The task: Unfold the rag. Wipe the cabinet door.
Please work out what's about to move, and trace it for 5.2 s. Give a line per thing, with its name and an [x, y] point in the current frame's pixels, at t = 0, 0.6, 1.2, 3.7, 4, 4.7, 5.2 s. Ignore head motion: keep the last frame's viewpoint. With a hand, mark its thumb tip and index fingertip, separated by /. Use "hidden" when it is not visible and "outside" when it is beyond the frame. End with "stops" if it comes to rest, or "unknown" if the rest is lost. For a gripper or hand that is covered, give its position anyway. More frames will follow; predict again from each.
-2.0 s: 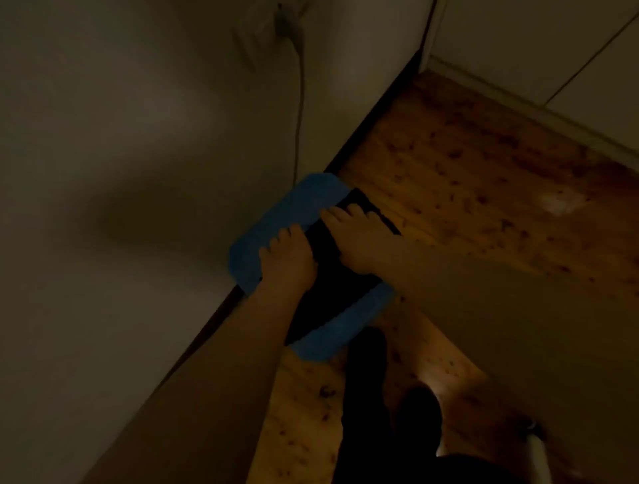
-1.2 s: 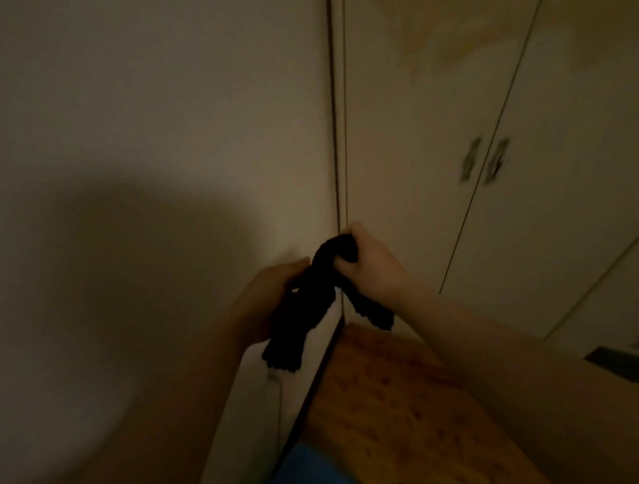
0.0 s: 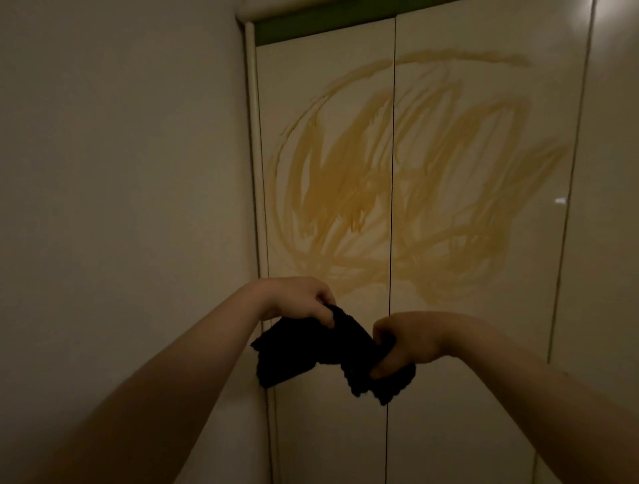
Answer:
dark navy rag: [334, 344] [380, 313] [393, 311] [328, 223] [326, 211] [313, 147] [309, 136]
left hand: [339, 324]/[334, 320] [378, 286]/[386, 280] [383, 296]/[373, 289] unknown
right hand: [370, 374]/[380, 352] [382, 302]/[391, 300] [387, 295]/[401, 295] [348, 183]/[360, 193] [361, 171]/[369, 172] [325, 106]/[326, 81] [325, 95]/[334, 96]

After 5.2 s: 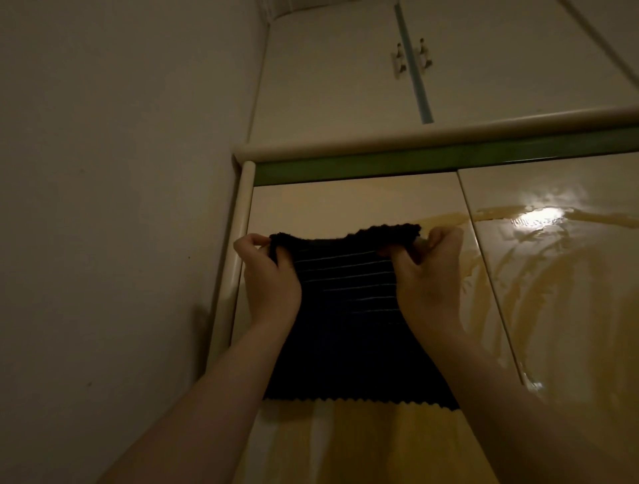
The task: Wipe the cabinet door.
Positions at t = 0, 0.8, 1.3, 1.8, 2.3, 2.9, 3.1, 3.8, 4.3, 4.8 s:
dark navy rag: [349, 319] [306, 277] [304, 279] [322, 346] [356, 276] [388, 318] [396, 262] [445, 338] [467, 249] [550, 338]
left hand: [278, 241]/[270, 240] [299, 248]/[291, 229] [298, 255]/[283, 234] [317, 311]/[298, 284] [352, 249]/[332, 226] [386, 285]/[363, 257] [397, 237]/[372, 214] [444, 302]/[415, 277] [471, 226]/[438, 204] [552, 307]/[503, 277]
right hand: [390, 245]/[422, 244] [307, 253]/[316, 225] [308, 252]/[318, 231] [334, 310]/[348, 296] [367, 250]/[375, 231] [399, 283]/[407, 266] [410, 235]/[417, 220] [465, 302]/[468, 293] [485, 223]/[484, 203] [575, 302]/[565, 292]

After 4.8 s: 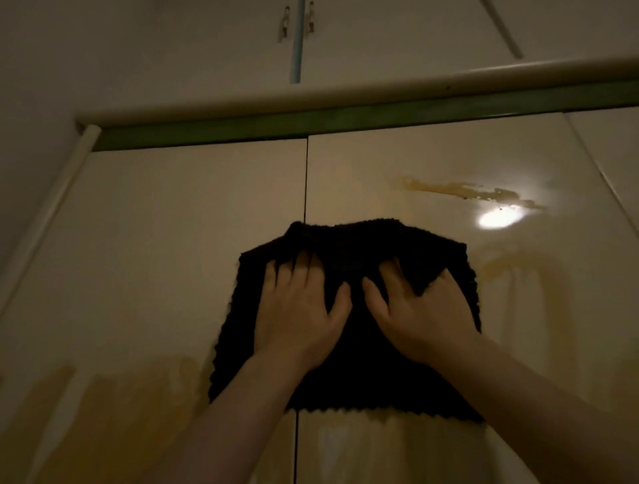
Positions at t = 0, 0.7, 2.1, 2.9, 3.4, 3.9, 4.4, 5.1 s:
dark navy rag: [351, 319] [394, 226] [484, 274] [524, 249] [593, 376] [638, 478] [512, 301] [511, 478]
left hand: [346, 282]/[323, 252] [386, 197]/[363, 173] [486, 241]/[442, 215] [531, 218]/[481, 194] [592, 335]/[536, 287] [622, 427]/[562, 364] [515, 261]/[467, 226] [499, 430]/[451, 371]
right hand: [371, 276]/[383, 268] [407, 194]/[414, 183] [509, 232]/[501, 223] [550, 216]/[541, 198] [617, 320]/[600, 312] outside/[635, 399] [531, 258]/[527, 244] [546, 430]/[539, 418]

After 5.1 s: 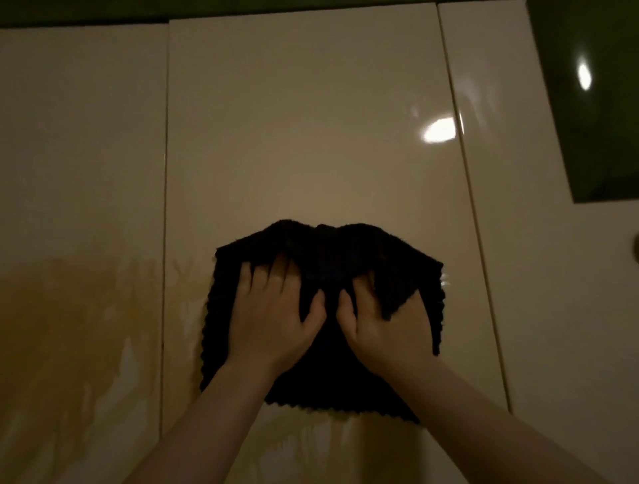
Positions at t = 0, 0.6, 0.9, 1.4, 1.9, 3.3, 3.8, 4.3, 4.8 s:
dark navy rag: [324, 319] [280, 213] [273, 240] [240, 346] [186, 222] [73, 248] [10, 375] outside outside
left hand: [318, 290]/[299, 254] [268, 183]/[238, 159] [259, 213]/[238, 189] [224, 315]/[208, 281] [163, 189]/[145, 169] [44, 225]/[41, 197] outside outside outside
right hand: [351, 287]/[358, 281] [290, 179]/[304, 161] [288, 201]/[303, 201] [260, 309]/[276, 295] [184, 189]/[209, 166] [68, 216]/[106, 199] [34, 340]/[70, 323] outside/[24, 201] outside

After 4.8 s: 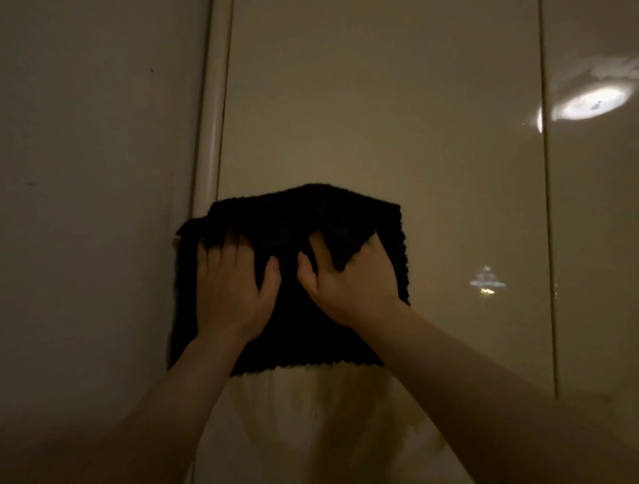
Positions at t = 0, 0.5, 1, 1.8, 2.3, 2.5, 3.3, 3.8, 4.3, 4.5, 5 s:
dark navy rag: [290, 281] [286, 342] [305, 335] outside outside outside outside outside [304, 478] [319, 464] [298, 417]
left hand: [269, 256]/[253, 246] [265, 313]/[263, 300] [295, 291]/[302, 265] [296, 472]/outside outside outside outside/[309, 437] [232, 442]/[226, 412] [189, 372]/[190, 369] [197, 373]/[196, 374] [204, 368]/[197, 353]
right hand: [306, 247]/[321, 239] [307, 303]/[316, 286] [309, 279]/[327, 217] [346, 316]/[341, 350] [392, 298]/[378, 330] [394, 285]/[382, 318] [412, 270]/[389, 311] [431, 335]/[421, 361] [442, 399]/[443, 414] [435, 369]/[417, 370] [341, 401]/[379, 328]

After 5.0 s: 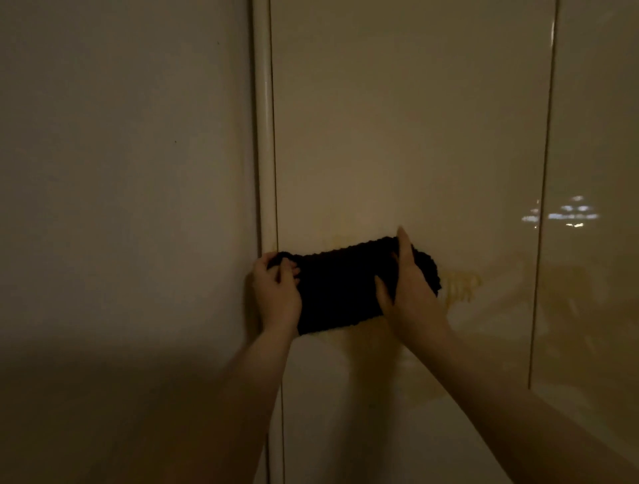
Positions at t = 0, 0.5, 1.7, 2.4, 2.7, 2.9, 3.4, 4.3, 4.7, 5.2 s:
dark navy rag: [346, 285] [340, 281] [342, 277] [342, 277] [344, 277] [346, 275] [340, 267] [343, 318] [369, 227] [380, 338]
left hand: [282, 260]/[276, 252] [316, 276]/[310, 249] [339, 265]/[318, 233] [340, 266]/[317, 233] [339, 265]/[317, 233] [339, 266]/[316, 234] [336, 266]/[313, 230] [326, 316]/[310, 288] [348, 228]/[333, 199] [370, 335]/[359, 306]
right hand: [375, 274]/[401, 225] [378, 286]/[360, 264] [381, 268]/[365, 246] [367, 286]/[372, 262] [370, 245]/[362, 254] [361, 275]/[359, 246] [357, 275]/[344, 243] [355, 322]/[345, 289] [385, 228]/[383, 193] [395, 340]/[380, 308]

